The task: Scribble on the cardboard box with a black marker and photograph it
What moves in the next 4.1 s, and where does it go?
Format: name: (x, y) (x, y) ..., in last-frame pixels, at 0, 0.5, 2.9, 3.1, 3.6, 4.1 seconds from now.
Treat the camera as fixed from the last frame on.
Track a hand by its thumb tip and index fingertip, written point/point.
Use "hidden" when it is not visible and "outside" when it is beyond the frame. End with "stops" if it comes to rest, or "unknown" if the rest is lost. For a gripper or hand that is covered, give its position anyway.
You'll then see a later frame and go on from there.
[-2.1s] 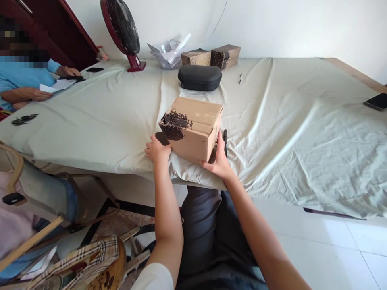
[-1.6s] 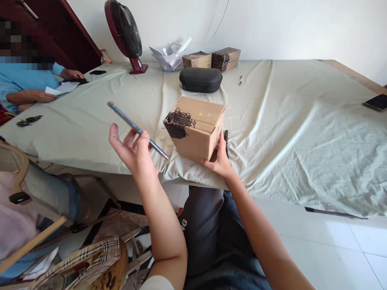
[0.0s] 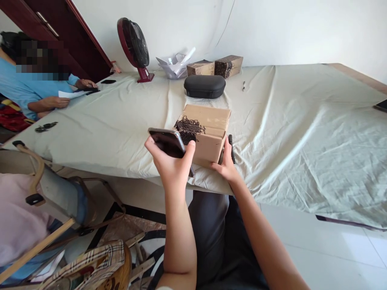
cardboard box with black scribbles: (204, 135) (204, 134) (233, 122) (241, 122) (230, 151) (232, 140)
smartphone: (171, 147) (175, 144) (178, 133) stops
left hand: (191, 142)/(164, 136) (195, 143)/(167, 134) (205, 157)/(191, 131) (209, 159)/(192, 128) (214, 167)/(211, 127) (200, 136)/(199, 127)

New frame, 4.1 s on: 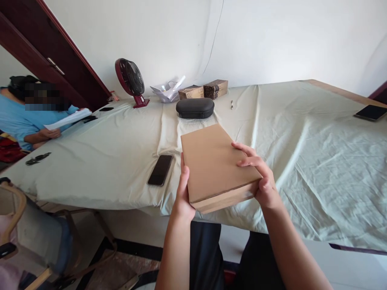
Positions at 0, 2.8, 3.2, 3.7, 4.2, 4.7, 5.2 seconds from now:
cardboard box with black scribbles: (219, 168) (225, 157) (219, 156) (211, 158) (209, 166) stops
left hand: (186, 166)/(187, 152) (207, 179)/(202, 158) (214, 182)/(186, 147) (207, 169)/(192, 151) (200, 172)/(189, 166) (201, 173)/(189, 162) (200, 175)/(188, 161)

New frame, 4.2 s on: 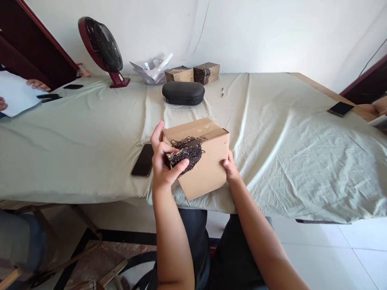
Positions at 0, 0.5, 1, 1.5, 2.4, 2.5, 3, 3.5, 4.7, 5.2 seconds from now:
cardboard box with black scribbles: (198, 156) (199, 157) (198, 157) (195, 153) (169, 152) (170, 152) (187, 155) (196, 157) (203, 157) (196, 157)
black marker: hidden hidden hidden hidden (220, 157) (223, 158) (268, 143) (266, 177) (249, 186) (278, 175)
left hand: (189, 163)/(176, 157) (190, 165)/(177, 153) (189, 166)/(176, 152) (182, 173)/(153, 133) (167, 171)/(129, 136) (168, 172)/(130, 136) (179, 183)/(150, 137) (186, 194)/(162, 142) (189, 200)/(174, 146) (187, 187)/(160, 137)
right hand: (222, 161)/(208, 144) (223, 161)/(210, 145) (222, 161)/(211, 146) (230, 152)/(213, 135) (224, 159)/(217, 153) (227, 161)/(218, 153) (251, 139)/(254, 136) (224, 162)/(229, 167) (217, 171)/(215, 174) (246, 156)/(249, 151)

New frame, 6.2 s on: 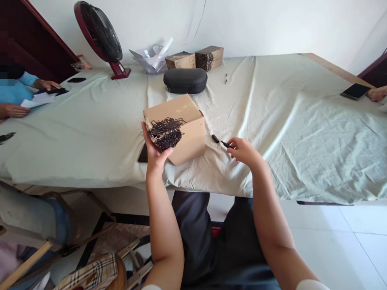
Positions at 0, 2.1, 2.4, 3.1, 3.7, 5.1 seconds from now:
smartphone: (143, 154) hidden (136, 151) (151, 147) (151, 147) (159, 154)
black marker: (229, 146) (220, 140) stops
right hand: (229, 151)/(227, 147) (222, 137)/(222, 138) (222, 138)/(221, 139) stops

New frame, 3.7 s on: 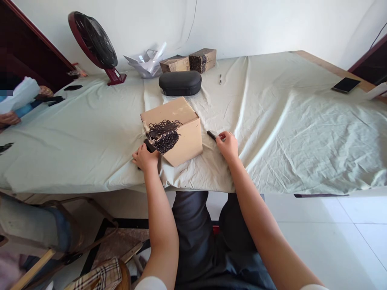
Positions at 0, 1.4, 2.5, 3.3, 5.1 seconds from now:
smartphone: (148, 150) (156, 156) stops
left hand: (156, 148)/(148, 145) (153, 134)/(152, 136) (146, 165)/(147, 147) (155, 154)/(149, 139) (157, 154)/(150, 145)

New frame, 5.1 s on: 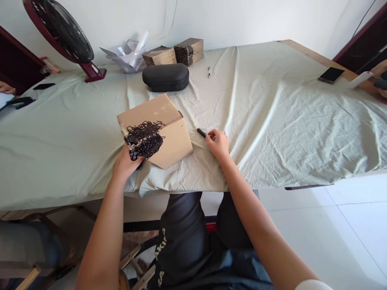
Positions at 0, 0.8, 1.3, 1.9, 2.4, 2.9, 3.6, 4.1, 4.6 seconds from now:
cardboard box with black scribbles: (156, 131) (156, 131) (158, 129) (161, 127) (162, 126) (162, 126) (168, 133) stops

